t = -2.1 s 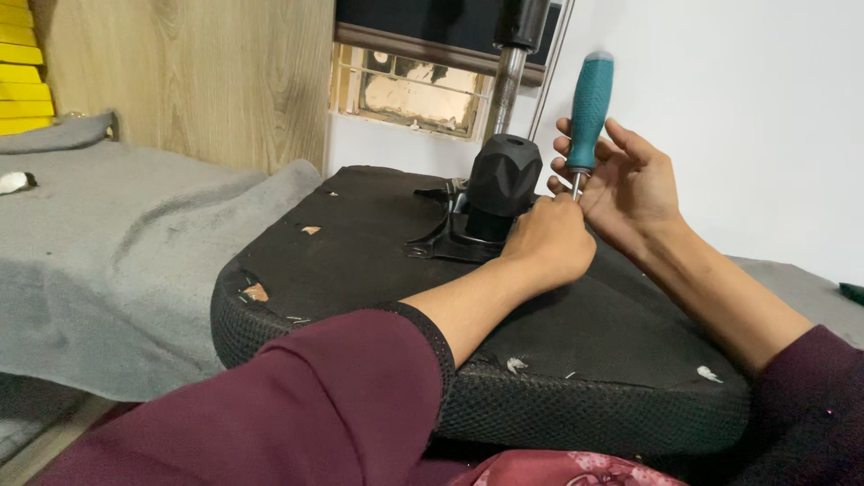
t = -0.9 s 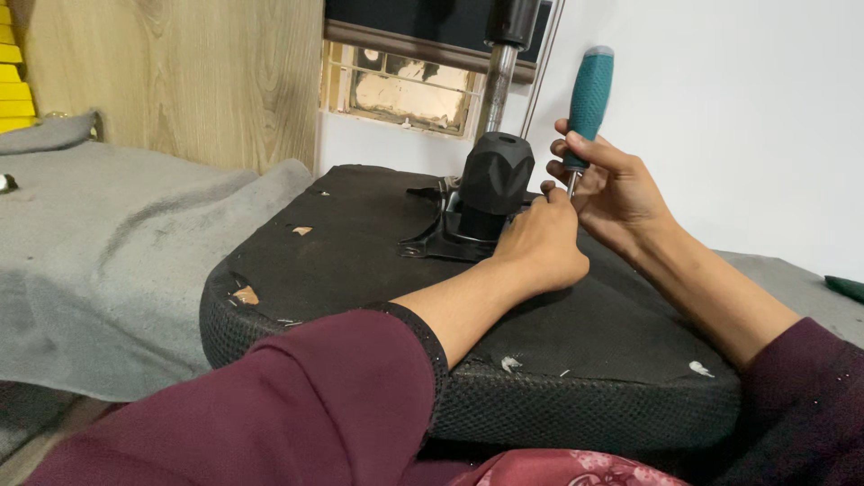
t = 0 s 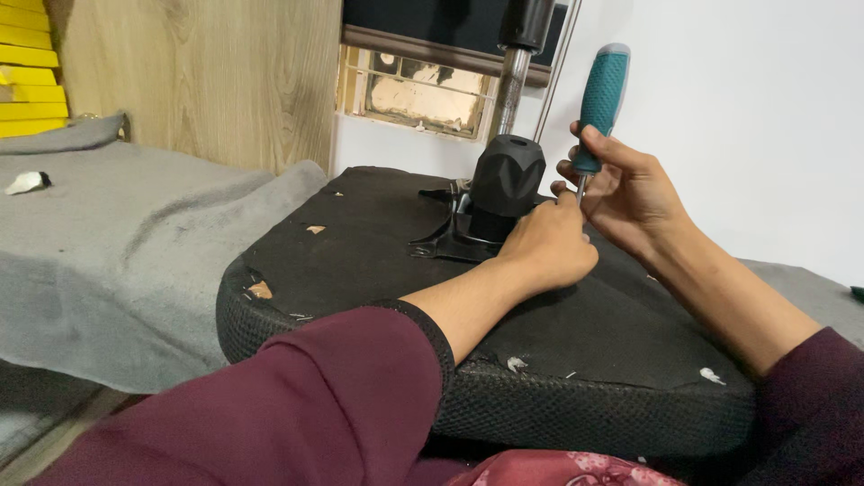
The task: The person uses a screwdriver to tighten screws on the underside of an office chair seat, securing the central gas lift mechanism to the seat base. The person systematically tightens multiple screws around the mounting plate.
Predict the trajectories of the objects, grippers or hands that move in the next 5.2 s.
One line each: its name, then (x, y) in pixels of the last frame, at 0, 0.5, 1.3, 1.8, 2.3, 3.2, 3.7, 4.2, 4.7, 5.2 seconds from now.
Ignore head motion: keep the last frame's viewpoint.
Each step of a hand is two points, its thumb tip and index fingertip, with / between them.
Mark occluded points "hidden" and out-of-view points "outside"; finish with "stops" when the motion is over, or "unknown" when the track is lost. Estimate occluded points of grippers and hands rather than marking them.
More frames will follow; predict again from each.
left hand: (580, 243)/(560, 199) (579, 245)/(568, 217) (572, 243)/(568, 219) (589, 240)/(571, 220) (573, 246)/(569, 216) (568, 251)/(574, 228) (568, 257)/(571, 226) (567, 256)/(576, 232) (562, 258)/(564, 221) (562, 259)/(568, 233)
right hand: (590, 129)/(579, 134) (606, 122)/(564, 139) (600, 145)/(564, 150) (588, 151)/(585, 154) (608, 142)/(565, 133) (602, 148)/(569, 132) (591, 153)/(576, 144) (610, 135)/(569, 129) (588, 148)/(574, 142) (583, 149)/(585, 155)

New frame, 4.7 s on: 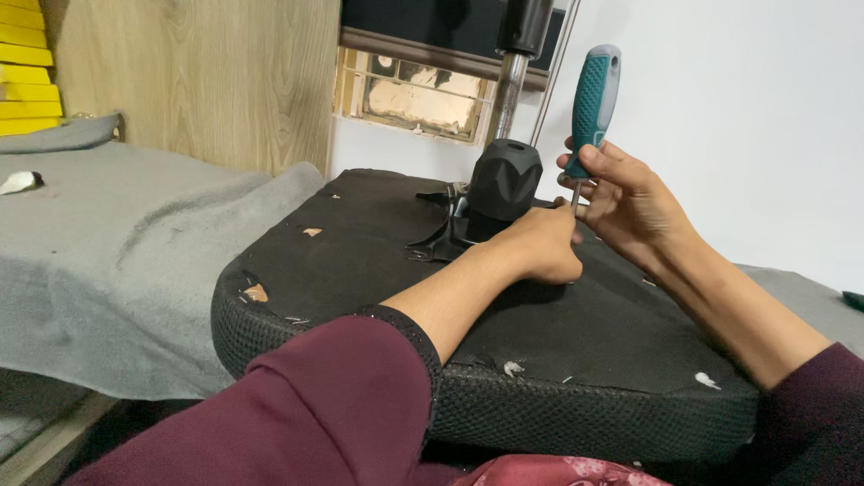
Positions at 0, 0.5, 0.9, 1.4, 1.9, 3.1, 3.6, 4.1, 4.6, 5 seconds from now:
teal and grey screwdriver: (589, 130) (593, 130) (593, 128) (585, 129) (740, 194) (773, 260) (835, 307) (837, 327) (832, 325) (829, 335)
brass screw: hidden hidden hidden hidden hidden (701, 284) (747, 347) (751, 356) stops
left hand: (561, 262)/(562, 225) (561, 263)/(567, 237) (561, 263)/(568, 237) (577, 263)/(569, 237) (606, 235)/(575, 252) (607, 277)/(603, 257) (613, 293)/(610, 274) stops
right hand: (587, 152)/(573, 146) (581, 153)/(583, 160) (575, 151)/(587, 157) (582, 144)/(570, 150) (701, 203)/(709, 207) (728, 291)/(736, 288) (755, 328)/(760, 321) (757, 358)/(754, 347) (761, 351)/(756, 345) (760, 363)/(745, 341)

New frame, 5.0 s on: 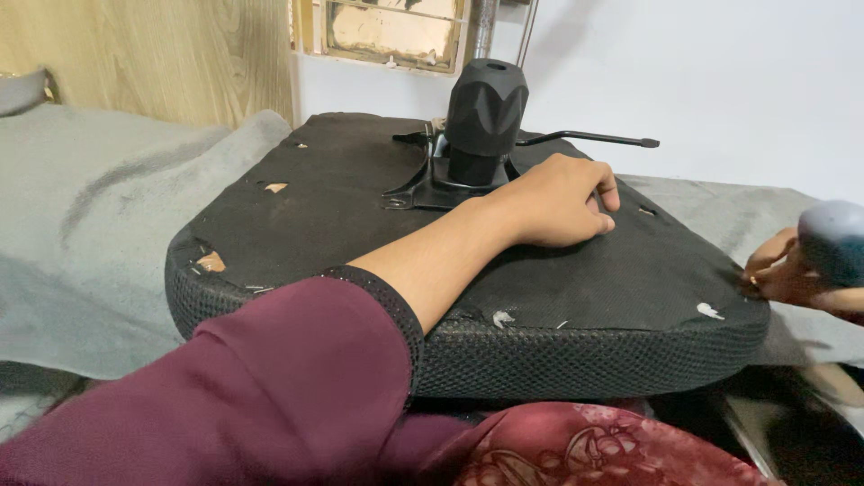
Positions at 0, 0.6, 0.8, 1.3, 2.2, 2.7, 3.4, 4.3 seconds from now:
teal and grey screwdriver: (836, 247) (825, 247) (853, 206) (858, 161) (855, 116) (841, 104) (834, 86) (846, 87)
left hand: (605, 227)/(604, 210) (612, 231)/(612, 214) (681, 255)/(683, 230) (754, 288)/(753, 275) (786, 269)/(761, 250) (777, 267)/(746, 242) (765, 280)/(735, 262) (767, 251)/(751, 241)
right hand: (761, 282)/(746, 261) (772, 292)/(759, 266) (772, 261)/(760, 236) outside outside/(834, 76) (863, 122)/(801, 109) (808, 112)/(789, 88) (772, 133)/(800, 119)

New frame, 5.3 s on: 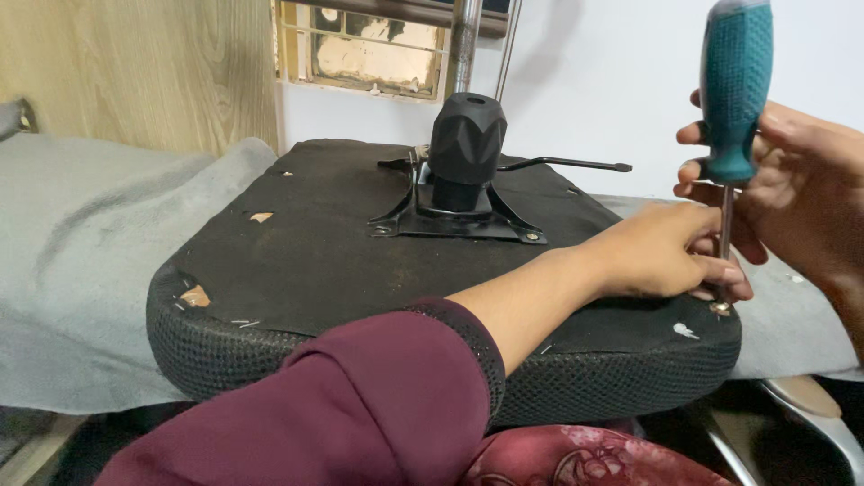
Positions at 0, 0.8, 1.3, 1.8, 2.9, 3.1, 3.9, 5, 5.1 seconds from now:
teal and grey screwdriver: (732, 142) (752, 136) (771, 132) (798, 126) (786, 135) (766, 141) (798, 141) (783, 130) (787, 136)
left hand: (739, 273)/(738, 265) (736, 270)/(751, 265) (747, 277)/(749, 277) (749, 274)/(744, 265) (747, 276)/(743, 265) (741, 271)/(756, 270) (738, 277)/(750, 281) (725, 286)/(720, 288) (722, 285)/(721, 287)
right hand: (758, 126)/(700, 103) (773, 136)/(721, 118) (741, 159)/(722, 114) (793, 155)/(771, 135) (754, 165)/(738, 128) (777, 145)/(744, 116) (806, 139)/(751, 119) (782, 153)/(745, 137) (785, 157)/(753, 136)

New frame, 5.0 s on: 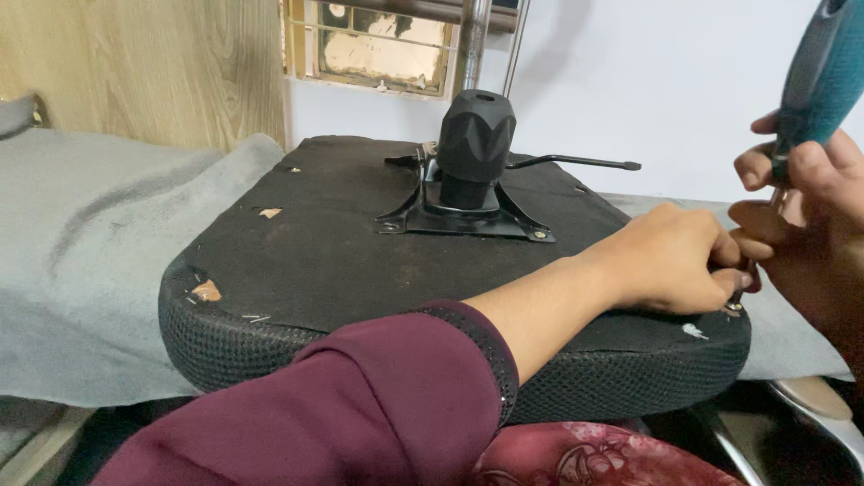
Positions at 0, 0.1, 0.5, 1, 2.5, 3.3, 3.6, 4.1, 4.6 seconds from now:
teal and grey screwdriver: (805, 124) (809, 130) (809, 130) (820, 129) (757, 119) (790, 112) (828, 111) (777, 119) (824, 110)
left hand: (739, 284)/(734, 286) (736, 283)/(735, 285) (736, 286)/(721, 285) (753, 304)/(724, 279) (739, 308)/(748, 291) (738, 307)/(731, 281) (740, 311)/(735, 291) (730, 308)/(740, 288) (732, 312)/(736, 285)
right hand: (804, 147)/(764, 131) (807, 151)/(773, 130) (799, 149)/(769, 131) (804, 159)/(784, 155) (728, 160)/(732, 113) (791, 140)/(768, 129) (755, 154)/(755, 149) (792, 146)/(740, 125) (769, 149)/(744, 145)

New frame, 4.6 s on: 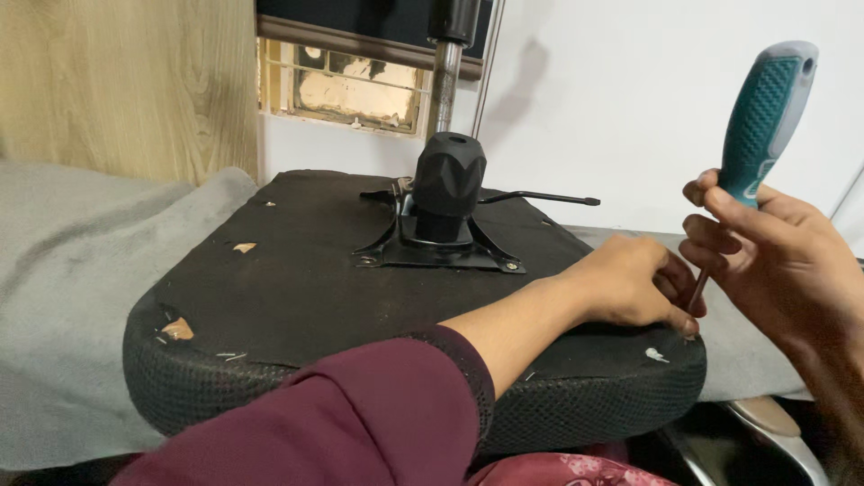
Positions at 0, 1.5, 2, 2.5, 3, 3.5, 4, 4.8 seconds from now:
teal and grey screwdriver: (748, 159) (685, 172) (721, 161) (716, 159) (727, 163) (735, 160) (720, 164) (717, 161)
right hand: (707, 192)/(687, 187) (712, 193)/(664, 183) (708, 192)/(700, 181) (732, 176)/(679, 180) (759, 159)/(678, 168) (716, 179)/(703, 194) (705, 196)/(685, 179) (700, 196)/(674, 189)

